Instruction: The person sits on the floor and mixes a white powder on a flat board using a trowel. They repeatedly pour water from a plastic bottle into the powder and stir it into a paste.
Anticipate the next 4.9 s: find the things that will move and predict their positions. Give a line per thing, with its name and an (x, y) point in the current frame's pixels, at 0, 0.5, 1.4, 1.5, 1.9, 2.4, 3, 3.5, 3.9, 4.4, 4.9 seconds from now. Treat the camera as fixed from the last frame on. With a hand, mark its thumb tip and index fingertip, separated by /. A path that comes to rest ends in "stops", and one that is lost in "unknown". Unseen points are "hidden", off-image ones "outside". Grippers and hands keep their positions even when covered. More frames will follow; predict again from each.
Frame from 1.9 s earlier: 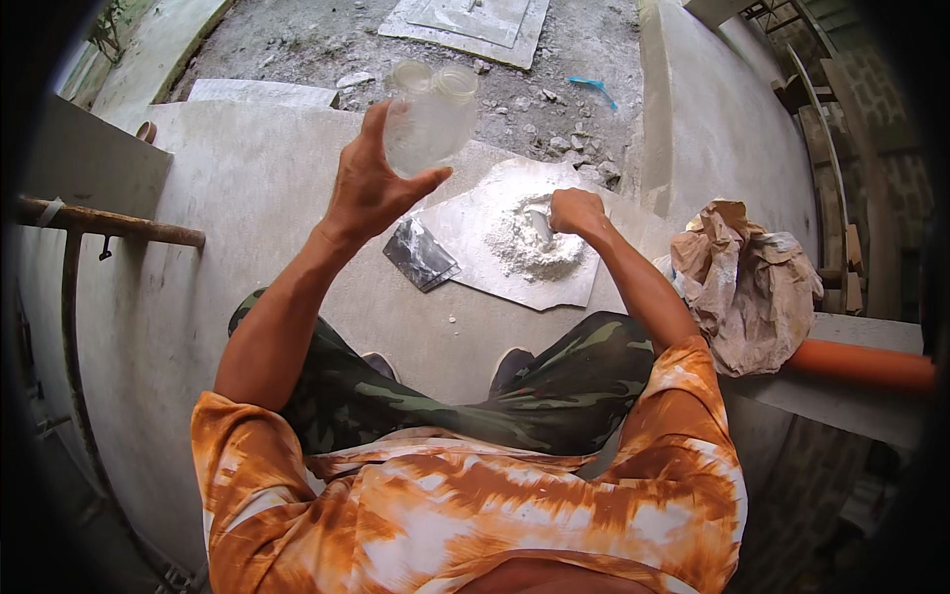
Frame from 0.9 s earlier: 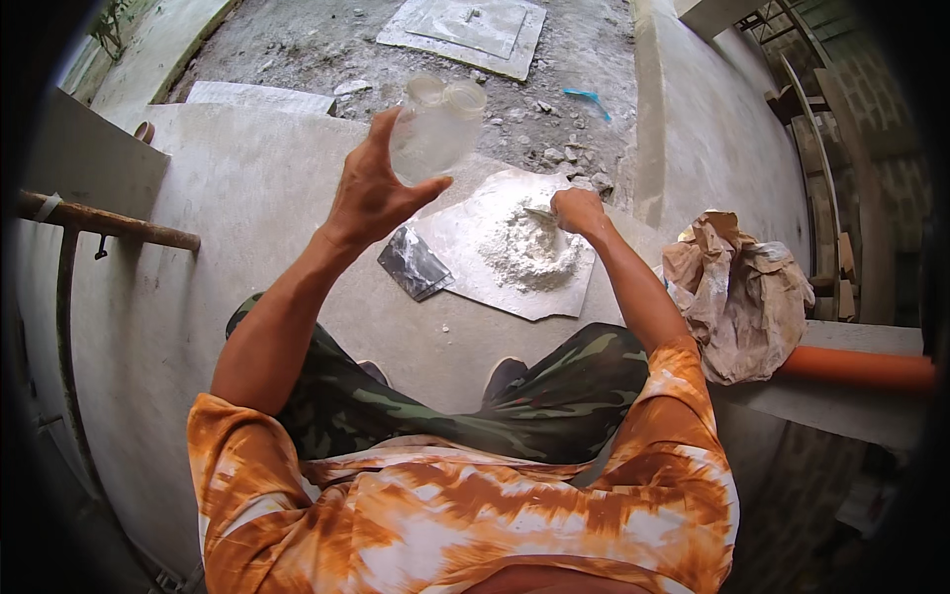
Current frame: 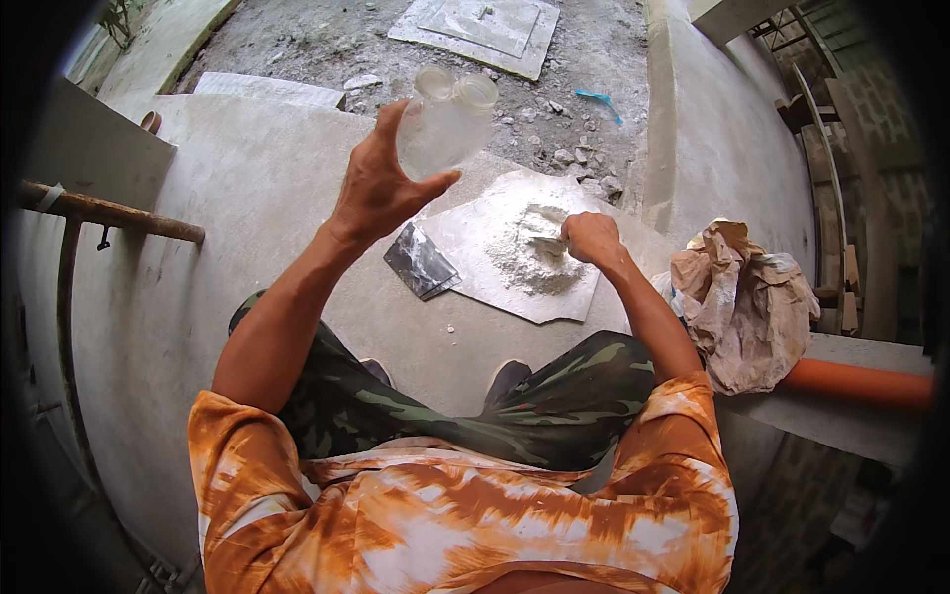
putty knife trowel with handle: (548, 238) (549, 255) (554, 220) (543, 223) (545, 235) (562, 241) (590, 244) (566, 235) (554, 239) (543, 228) (550, 239)
right hand: (575, 243)/(569, 241) (577, 257)/(567, 253) (572, 223)/(578, 219) (558, 222)/(566, 223) (560, 221)/(567, 226) (575, 230)/(582, 236) (598, 232)/(605, 238) (580, 228)/(581, 227) (572, 236)/(574, 230) (557, 220)/(559, 216) (565, 228)/(573, 232)

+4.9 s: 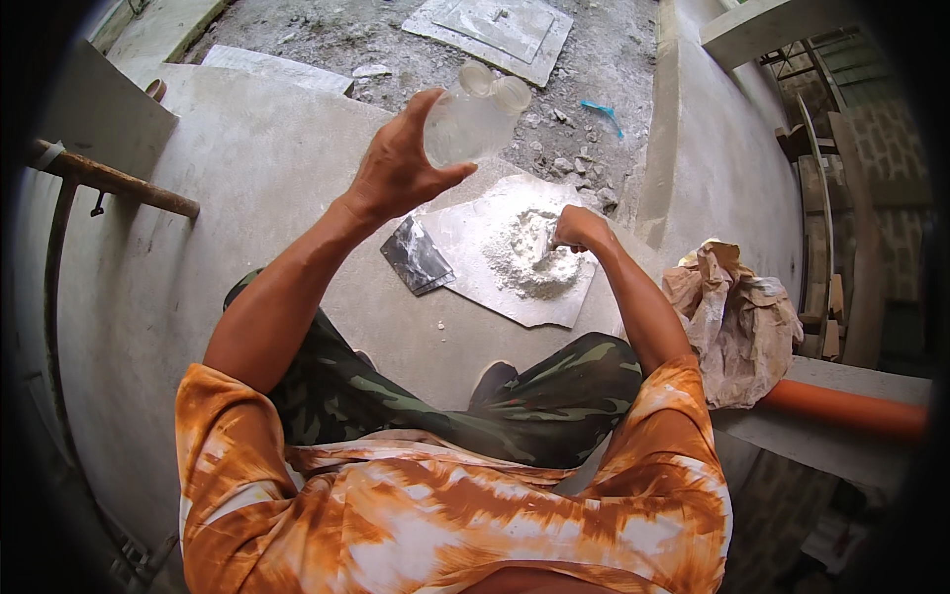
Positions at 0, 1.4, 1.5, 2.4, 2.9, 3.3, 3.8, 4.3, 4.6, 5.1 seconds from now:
clear plastic bottle: (472, 120) (476, 119) (477, 119) (481, 118) (479, 116) (481, 115) (481, 115) (483, 122) (495, 139) (502, 210)
putty knife trowel with handle: (548, 242) (544, 240) (551, 236) (545, 250) (558, 227) (546, 221) (557, 229) (540, 241) (541, 242) (578, 239)
right hand: (564, 232)/(571, 238) (560, 237)/(565, 229) (568, 232)/(574, 224) (568, 252)/(563, 247) (582, 226)/(584, 224) (571, 227)/(566, 225) (579, 229)/(569, 224) (566, 246)/(557, 243) (570, 251)/(562, 249) (593, 242)/(592, 236)

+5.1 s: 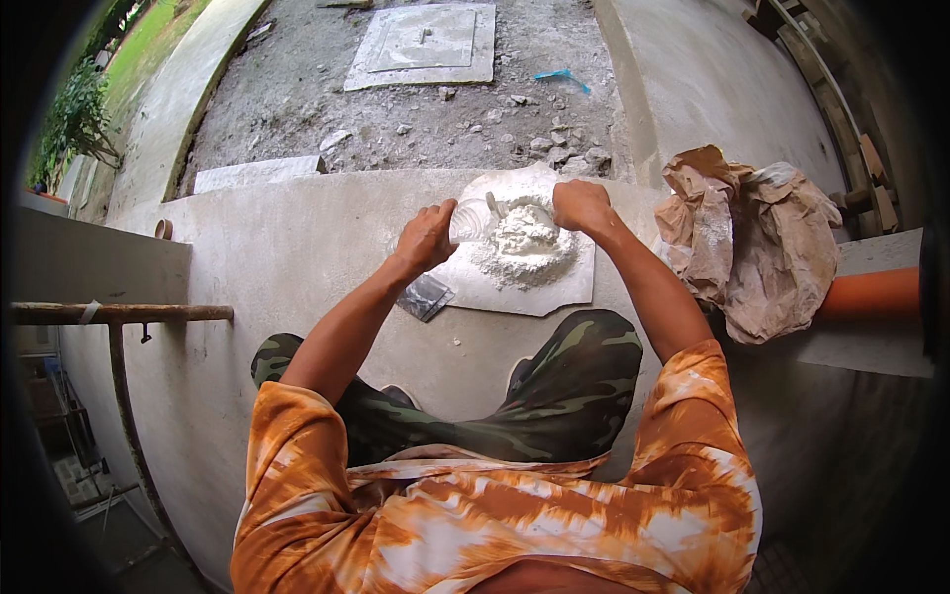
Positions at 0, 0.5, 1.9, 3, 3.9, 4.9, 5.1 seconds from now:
clear plastic bottle: (469, 221) (463, 232) (360, 210) (365, 220) stops
putty knife trowel with handle: (552, 217) hidden (545, 210) (539, 232) (544, 240) (545, 249) (563, 244)
dark rectangular metal scraper: (425, 297) (425, 297) (425, 297) (413, 280) (407, 266) (524, 226) (515, 235)
left hand: (455, 243)/(452, 205) (444, 237)/(451, 223) (383, 207)/(348, 194) (405, 285)/(393, 294) (395, 268)/(377, 261) (525, 232)/(516, 229) (504, 231)/(495, 233)
right hand: (566, 214)/(566, 208) (563, 217)/(562, 212) (563, 219)/(566, 215) (557, 259)/(552, 240) (551, 266)/(553, 241) (550, 277)/(554, 243) (564, 273)/(571, 242)

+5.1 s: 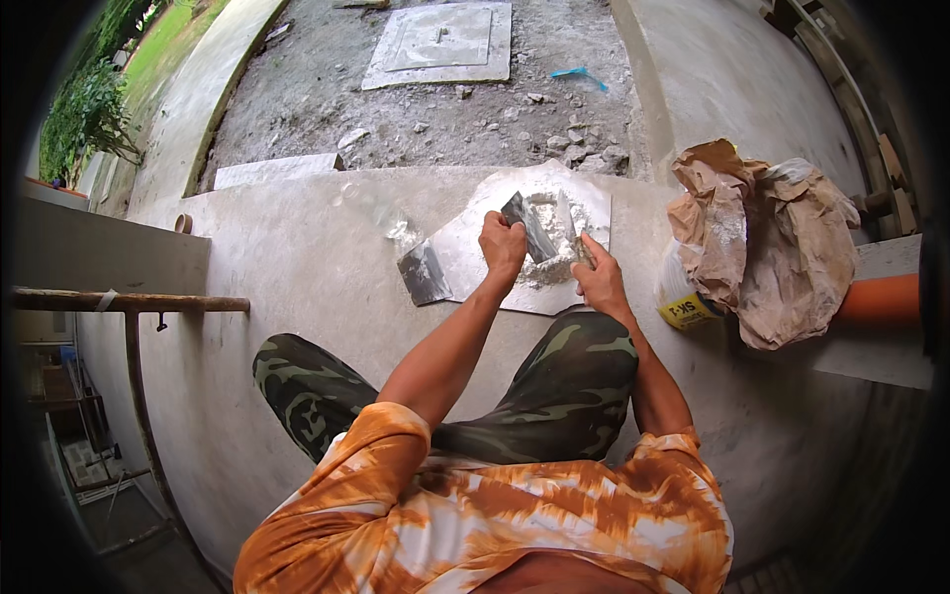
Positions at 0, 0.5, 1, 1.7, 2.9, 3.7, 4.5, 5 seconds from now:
putty knife trowel with handle: (576, 238) (571, 254) (577, 251) (578, 267) (579, 263) (564, 263) (570, 262) (588, 257)
dark rectangular metal scraper: (528, 227) (539, 216) (499, 217) (530, 214) (539, 232) (529, 222) (479, 238) (442, 274)
left hand: (517, 223)/(509, 225) (511, 234)/(514, 234) (494, 223)/(482, 223) (528, 222)/(518, 220) (518, 237)/(521, 242) (524, 224)/(514, 230) (463, 237)/(459, 242) (433, 285)/(432, 288)
right hand: (576, 266)/(584, 235) (573, 249)/(571, 235) (585, 254)/(573, 257) (589, 263)/(571, 268) (588, 282)/(586, 275) (580, 264)/(563, 269) (571, 261)/(568, 268) (599, 279)/(592, 285)

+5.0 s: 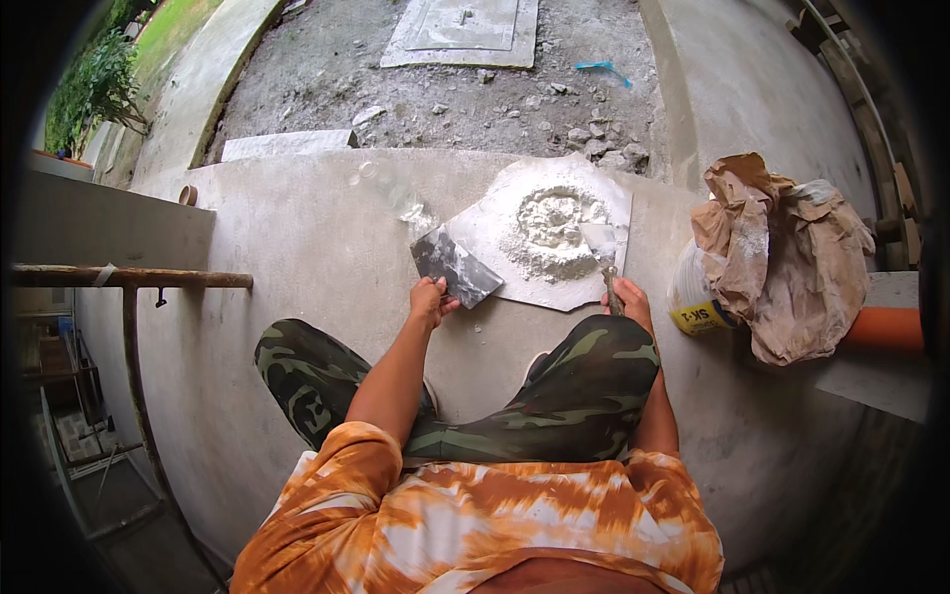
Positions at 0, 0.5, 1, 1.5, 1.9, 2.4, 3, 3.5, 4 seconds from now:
clear plastic bottle: (396, 196) (396, 196) (401, 167) (493, 209) (484, 225) (483, 226) (486, 217) (487, 222) (488, 192)
putty knife trowel with handle: (604, 258) (600, 253) (619, 263) (617, 279) (610, 289) (615, 285) (615, 279) (620, 260) (614, 289)
left hand: (443, 278)/(442, 281) (420, 186)/(359, 188) (424, 183)/(394, 164) (496, 229)/(509, 196) (479, 228)/(487, 210) (478, 222)/(485, 209) (472, 220)/(482, 196) (471, 222)/(480, 205) (484, 220)/(468, 180)
right hand: (614, 281)/(606, 287) (596, 279)/(603, 272) (610, 293)/(614, 289) (616, 307)/(617, 303) (619, 316)/(621, 310) (628, 305)/(632, 296) (631, 295)/(635, 285) (638, 271)/(640, 268) (626, 304)/(630, 295)

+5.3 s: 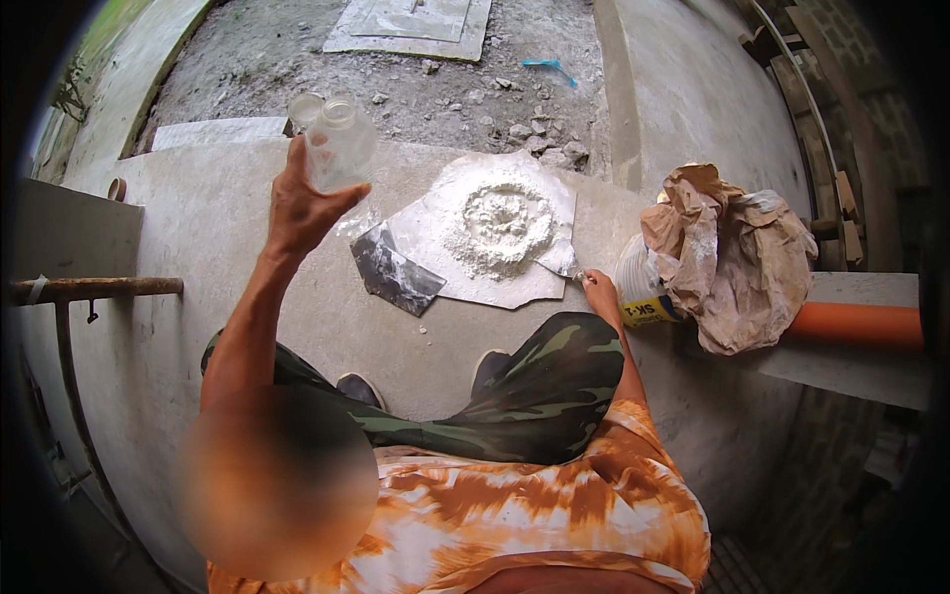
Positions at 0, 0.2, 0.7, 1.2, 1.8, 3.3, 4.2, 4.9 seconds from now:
clear plastic bottle: (338, 148) (343, 146) (357, 136) (353, 129) (355, 127) (363, 118) stops
putty knife trowel with handle: (566, 264) (562, 253) (576, 211) (554, 206) (539, 189) (507, 172) (468, 201) (458, 214)
left hand: (368, 187)/(329, 136) (372, 189)/(336, 135) (375, 186)/(341, 132) (369, 179)/(334, 130) (368, 176)/(333, 128) (365, 172)/(333, 123) stops
right hand: (585, 280)/(585, 274) (587, 262)/(588, 257) (589, 199)/(592, 198) (564, 193)/(566, 192) (545, 178)/(548, 176) (523, 171)/(525, 168) (505, 201)/(487, 201) (494, 214)/(473, 218)

